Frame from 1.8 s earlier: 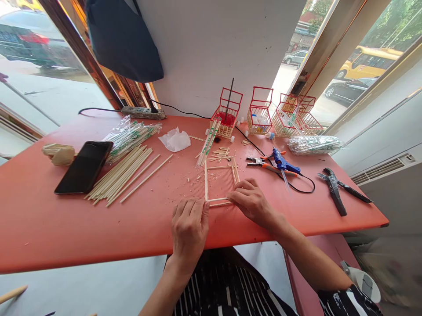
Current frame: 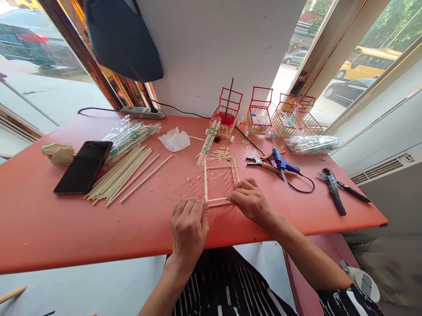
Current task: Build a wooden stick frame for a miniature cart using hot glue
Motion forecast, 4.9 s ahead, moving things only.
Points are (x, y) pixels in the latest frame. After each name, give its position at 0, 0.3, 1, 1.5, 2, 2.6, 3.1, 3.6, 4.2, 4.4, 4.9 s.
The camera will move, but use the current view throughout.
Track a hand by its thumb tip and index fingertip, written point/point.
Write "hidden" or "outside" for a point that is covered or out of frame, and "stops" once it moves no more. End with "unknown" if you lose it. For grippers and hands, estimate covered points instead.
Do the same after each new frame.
blue hot glue gun: (280, 162) (280, 162) (280, 162) (280, 162) (280, 162) (280, 162) (280, 162) (280, 162) (279, 162) (278, 162) (297, 155)
left hand: (205, 203)/(206, 204) (205, 203)/(207, 203) (204, 203)/(206, 203) (204, 203)/(206, 203) (205, 204)/(205, 209) (206, 205)/(205, 211) (210, 210)/(213, 202) (228, 203)/(234, 197) stops
right hand: (232, 196)/(229, 201) (232, 196)/(229, 202) (232, 196)/(229, 202) (231, 197)/(228, 202) (234, 200)/(230, 187) (246, 185)/(238, 185) (267, 179)/(257, 176) (287, 172)/(285, 167) (286, 170)/(283, 161) (285, 169)/(280, 161) (293, 160)/(293, 160)

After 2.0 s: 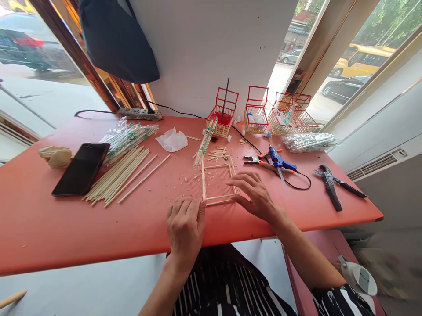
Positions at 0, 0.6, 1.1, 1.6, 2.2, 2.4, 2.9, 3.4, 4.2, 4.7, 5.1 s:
blue hot glue gun: (276, 160) (276, 160) (276, 160) (276, 160) (276, 160) (275, 159) (293, 153) (276, 197) (270, 201) stops
left hand: (202, 202)/(203, 207) (203, 203)/(202, 210) (207, 207)/(209, 200) (225, 201)/(230, 194) stops
right hand: (231, 197)/(226, 185) (242, 183)/(235, 183) (262, 176)/(252, 173) (283, 169)/(282, 164) (283, 168)/(280, 159) (282, 167)/(277, 159) (289, 157)/(290, 157) (275, 208)/(268, 209) (270, 211)/(266, 217) stops

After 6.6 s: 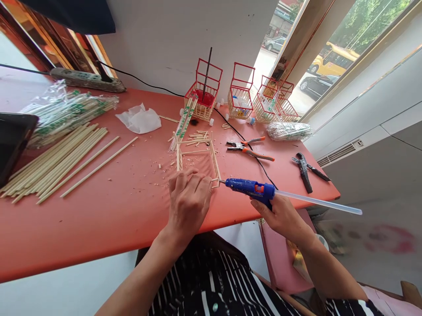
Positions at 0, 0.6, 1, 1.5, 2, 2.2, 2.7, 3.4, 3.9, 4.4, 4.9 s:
blue hot glue gun: (253, 189) (253, 188) (249, 197) (265, 153) (262, 153) stops
right hand: (253, 198)/(256, 205) (252, 198)/(254, 201) (252, 199)/(247, 194) (270, 159)/(267, 153) (267, 159)/(264, 152) (268, 158)/(264, 150) (222, 189)/(225, 179) (216, 182)/(221, 186) stops

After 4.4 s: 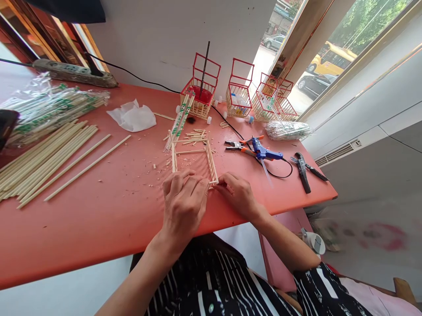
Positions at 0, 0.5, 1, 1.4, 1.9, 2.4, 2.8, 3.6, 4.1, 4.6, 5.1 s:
left hand: (205, 186)/(211, 183) (204, 187)/(212, 183) (204, 188)/(214, 181) (175, 195)/(175, 179) (172, 201)/(176, 186) (174, 202)/(178, 185) (175, 200)/(177, 186) (173, 199)/(172, 184) (173, 200)/(176, 185) stops
right hand: (214, 183)/(219, 189) (213, 184)/(218, 189) (214, 184)/(219, 189) (215, 184)/(219, 189) (215, 184)/(219, 189) (215, 184)/(219, 189) (215, 184)/(219, 189) (217, 184)/(217, 171) (218, 184)/(216, 180) (216, 185)/(213, 182) (216, 184)/(215, 185)

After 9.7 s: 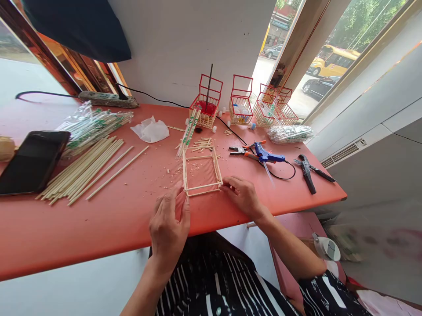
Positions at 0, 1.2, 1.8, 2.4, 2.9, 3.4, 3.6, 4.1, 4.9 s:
square wooden stick frame: (202, 170) (202, 171) (203, 172) (215, 182) (214, 182) (212, 182) (213, 181) (210, 179) (209, 178)
left hand: (186, 200)/(182, 183) (186, 201)/(188, 189) (186, 203)/(188, 190) (194, 216)/(199, 202) (192, 216)/(193, 199) (187, 212)/(189, 198) (191, 212)/(193, 201) (189, 208)/(190, 194) (189, 210)/(190, 192)
right hand: (221, 186)/(221, 188) (221, 186)/(221, 188) (222, 186)/(221, 186) (233, 200)/(232, 198) (235, 200)/(233, 193) (233, 202)/(232, 194) (232, 201)/(232, 198) (230, 198)/(227, 196) (229, 197)/(227, 197)

